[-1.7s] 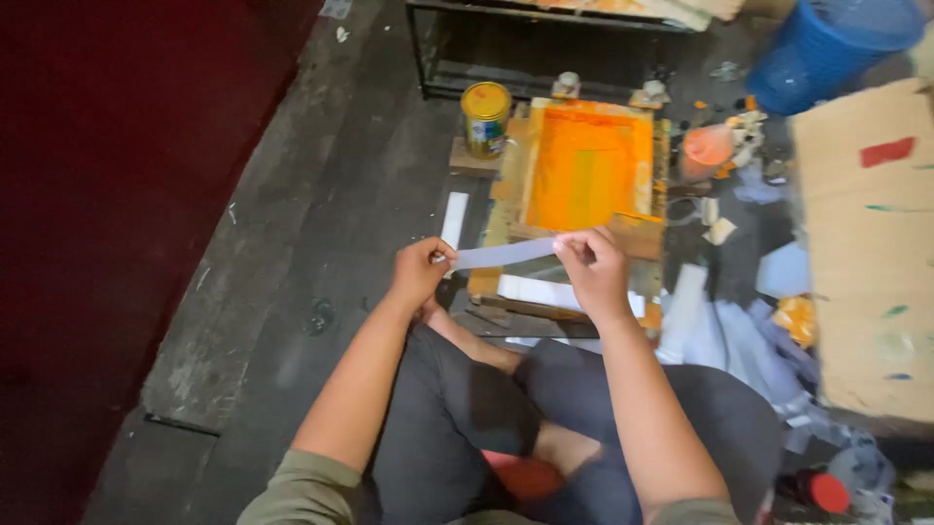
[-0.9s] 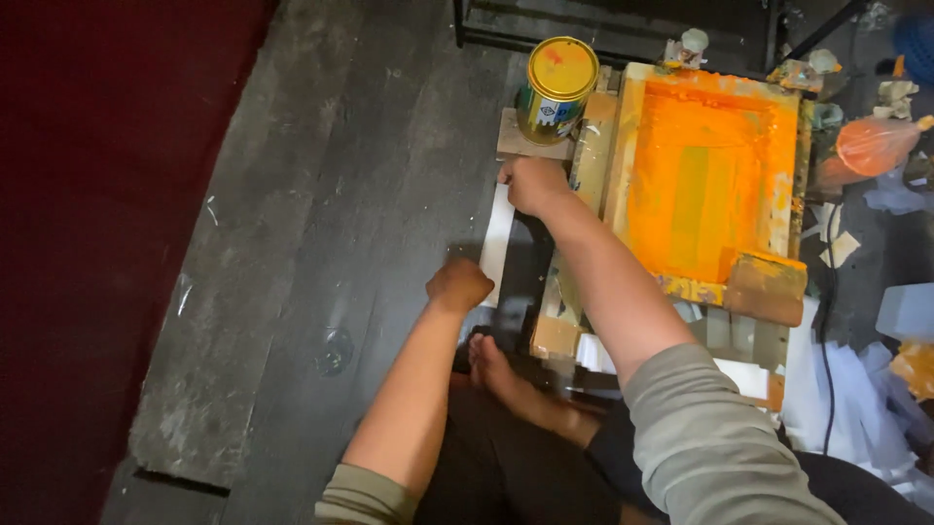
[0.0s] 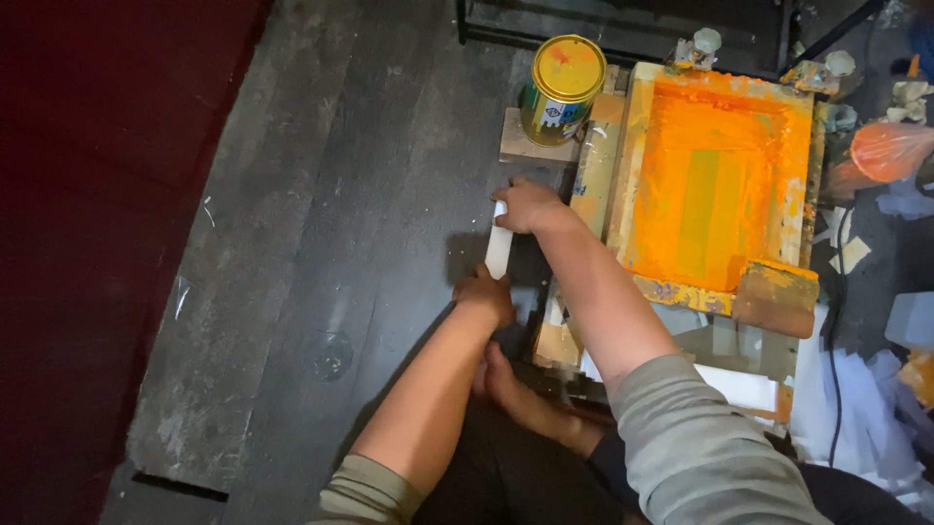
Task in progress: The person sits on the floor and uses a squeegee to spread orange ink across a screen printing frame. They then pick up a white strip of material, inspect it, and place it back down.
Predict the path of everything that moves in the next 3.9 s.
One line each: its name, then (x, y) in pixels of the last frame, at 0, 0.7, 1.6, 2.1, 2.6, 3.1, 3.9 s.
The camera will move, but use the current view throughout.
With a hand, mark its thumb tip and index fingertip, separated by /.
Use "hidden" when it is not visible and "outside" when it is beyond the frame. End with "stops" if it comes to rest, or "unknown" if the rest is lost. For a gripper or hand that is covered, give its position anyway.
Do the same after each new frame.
translucent white strip: (499, 244) (506, 233) (535, 273) stops
stack of white strips: (715, 384) (715, 384) (704, 398) (683, 387) (689, 390) (719, 402) (726, 412)
translucent white strip: hidden hidden hidden hidden hidden (719, 387) (737, 370)
left hand: (507, 313)/(503, 280) (508, 294)/(503, 240) (660, 428)/(664, 364) (652, 407)/(655, 366) (645, 398)/(646, 361) (670, 404)/(666, 363) (690, 355)/(678, 336)
right hand: (494, 218)/(495, 196) (533, 315)/(521, 276) (761, 419)/(754, 366) (729, 418)/(722, 378) (742, 420)/(728, 384) (769, 426)/(747, 382) (781, 402)/(773, 358)

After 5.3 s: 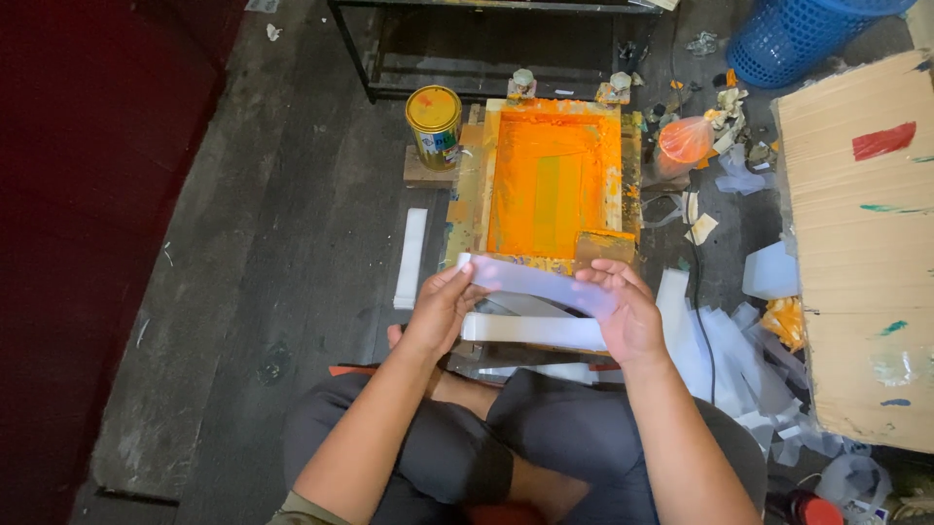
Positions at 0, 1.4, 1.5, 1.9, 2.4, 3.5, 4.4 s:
translucent white strip: (539, 283) (606, 317) (606, 315) (563, 284) (516, 271) (487, 295) (521, 271)
left hand: (473, 264)/(488, 259) (527, 307)/(536, 321) (524, 303)/(534, 313) (493, 275)/(500, 273) (452, 253)/(461, 251) (531, 308)/(537, 305) (457, 251)/(471, 257)
right hand: (618, 278)/(599, 263) (544, 308)/(529, 293) (549, 305)/(533, 292) (587, 283)/(572, 270) (586, 280)/(574, 266) (531, 319)/(535, 299) (593, 288)/(595, 272)

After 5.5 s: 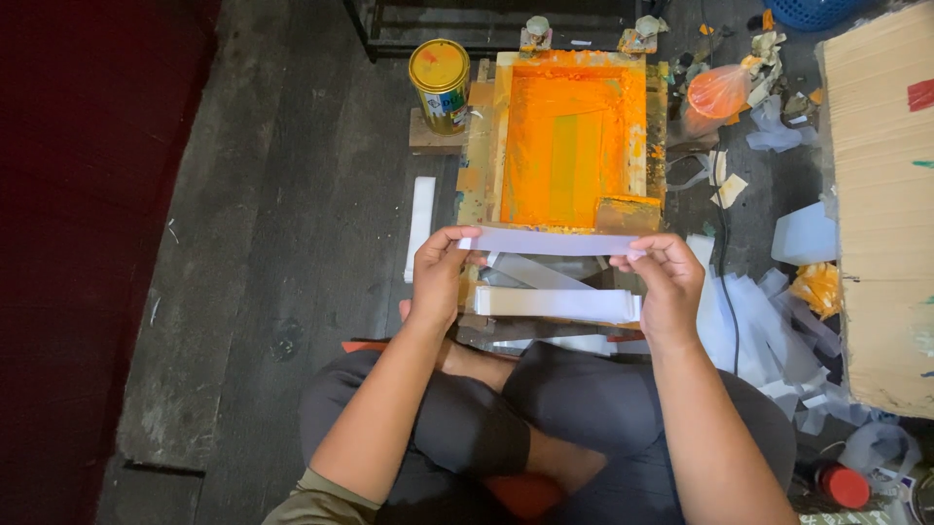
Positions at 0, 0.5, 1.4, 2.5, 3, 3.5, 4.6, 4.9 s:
translucent white strip: (552, 242) (563, 242) (588, 260) (628, 291) (576, 274) (529, 255) (486, 279) (475, 301)
left hand: (465, 242)/(475, 231) (475, 247)/(483, 225) (508, 256)/(504, 232) (538, 285)/(543, 266) (501, 246)/(494, 231) (453, 229)/(445, 223) (524, 275)/(540, 243) (549, 293)/(557, 282)
right hand: (633, 254)/(633, 246) (643, 251)/(645, 242) (608, 263)/(599, 231) (566, 284)/(558, 264) (578, 274)/(573, 255) (588, 269)/(585, 246) (567, 283)/(573, 272) (547, 297)/(553, 283)

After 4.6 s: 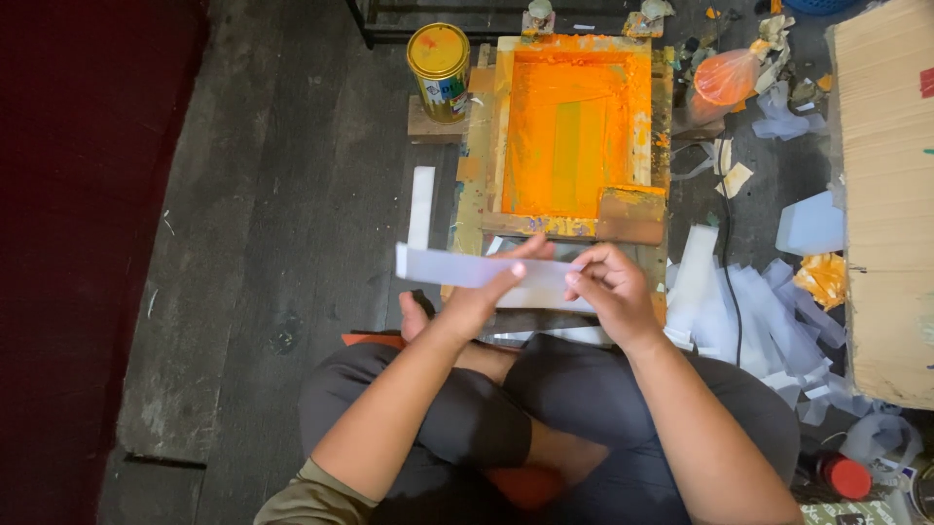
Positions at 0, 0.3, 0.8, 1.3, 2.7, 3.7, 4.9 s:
translucent white strip: (486, 271) (474, 294) (493, 265) (526, 239) (635, 329) (637, 342) (636, 292)
orange-inked screen printing frame: (572, 136) (572, 136) (572, 136) (572, 136) (572, 136) (574, 136) (595, 96)
wooden squeegee: (632, 213) (632, 213) (632, 213) (632, 213) (632, 213) (632, 213) (683, 132)
left hand: (525, 268)/(541, 235) (551, 286)/(559, 274) (522, 256)/(518, 257) (480, 219)/(480, 223) (583, 353)/(582, 319) (577, 365)/(580, 329) (580, 330)/(579, 293)
right hand: (569, 276)/(575, 264) (548, 290)/(554, 276) (575, 267)/(581, 254) (609, 245)/(614, 234) (607, 232)/(614, 176) (595, 238)/(570, 196) (626, 172)/(620, 166)

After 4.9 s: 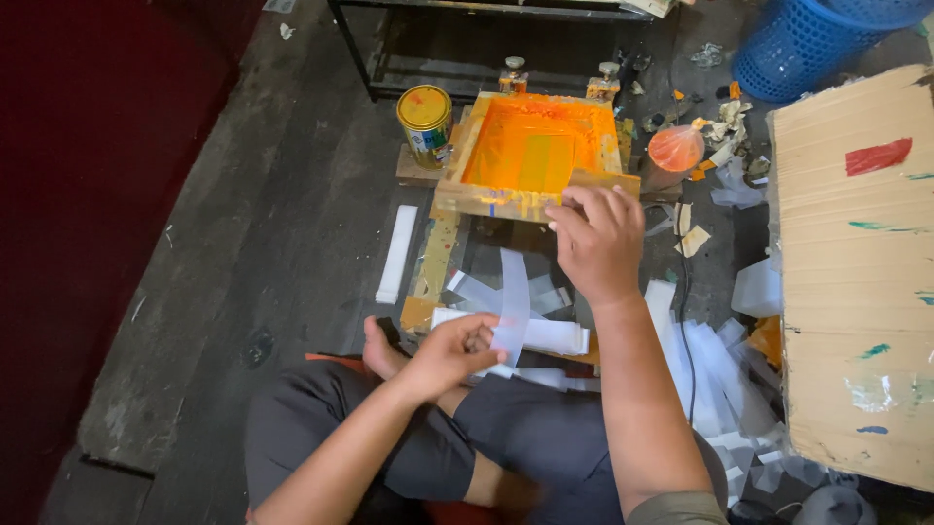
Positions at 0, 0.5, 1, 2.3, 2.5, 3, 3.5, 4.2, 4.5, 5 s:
translucent white strip: (514, 309) (512, 239) (498, 214) (508, 216) (509, 216) (488, 201) (488, 201) hidden hidden hidden
orange-inked screen printing frame: (537, 153) (538, 140) (535, 135) (534, 137) (535, 137) (532, 139) (533, 170) (531, 187) stops
wooden squeegee: (604, 188) (608, 171) (610, 166) (608, 167) (609, 167) (603, 171) (576, 230) (569, 265) (575, 217) (538, 198)
left hand: (505, 358)/(509, 324) (506, 274)/(502, 241) (526, 296)/(515, 265) (537, 301)/(530, 264) (536, 299)/(527, 268) (537, 291)/(538, 264) (486, 252)/(471, 201) (496, 272)/(470, 212) (498, 229)/(474, 188) (506, 183)/(483, 151)
right hand: (556, 218)/(549, 213) (559, 202)/(552, 204) (558, 192)/(552, 197) (556, 196)/(552, 194) (555, 196)/(556, 192) (552, 203)/(559, 187) (548, 258)/(551, 215) (559, 289)/(555, 222) (564, 224)/(559, 222) (535, 217)/(520, 176)

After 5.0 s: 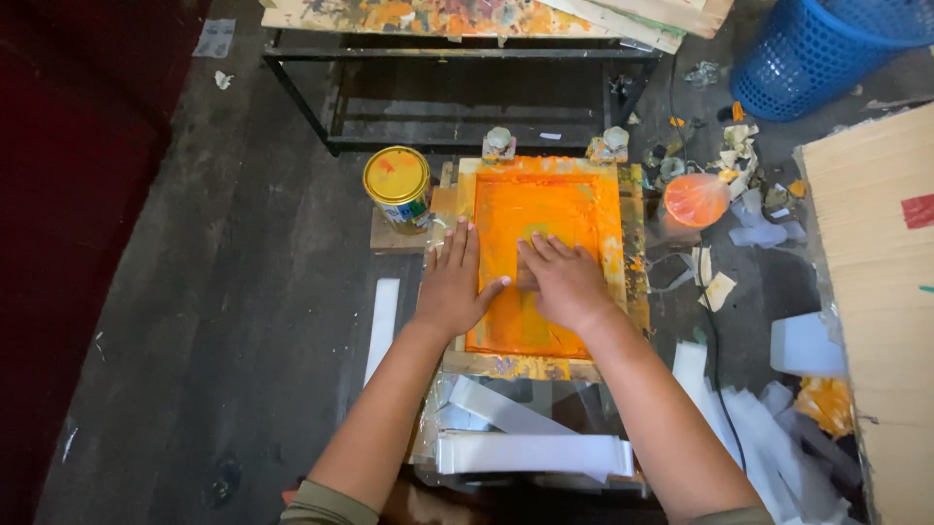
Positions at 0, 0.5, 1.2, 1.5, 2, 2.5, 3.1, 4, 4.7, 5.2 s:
orange-inked screen printing frame: (540, 262) (543, 284) (540, 264) (541, 265) (547, 289) (546, 262) (542, 281) (542, 261) (544, 281) (549, 265)
wooden squeegee: (543, 270) (555, 353) (550, 278) (548, 291) (549, 361) (545, 276) (542, 344) (536, 289) (543, 353) (547, 284)
left hand: (508, 272)/(474, 227) (496, 377)/(471, 326) (505, 285)/(475, 245) (500, 313)/(471, 267) (492, 414)/(463, 358) (501, 319)/(475, 275) (487, 400)/(464, 350) (503, 310)/(475, 267) (489, 414)/(464, 359) (499, 336)/(473, 290)
right hand: (542, 295)/(519, 246) (547, 372)/(541, 360) (555, 298)/(531, 266) (548, 311)/(525, 281) (545, 377)/(535, 362) (553, 290)/(534, 263) (537, 357)/(521, 333) (535, 307)/(517, 273) (544, 371)/(522, 351) (552, 303)/(532, 267)

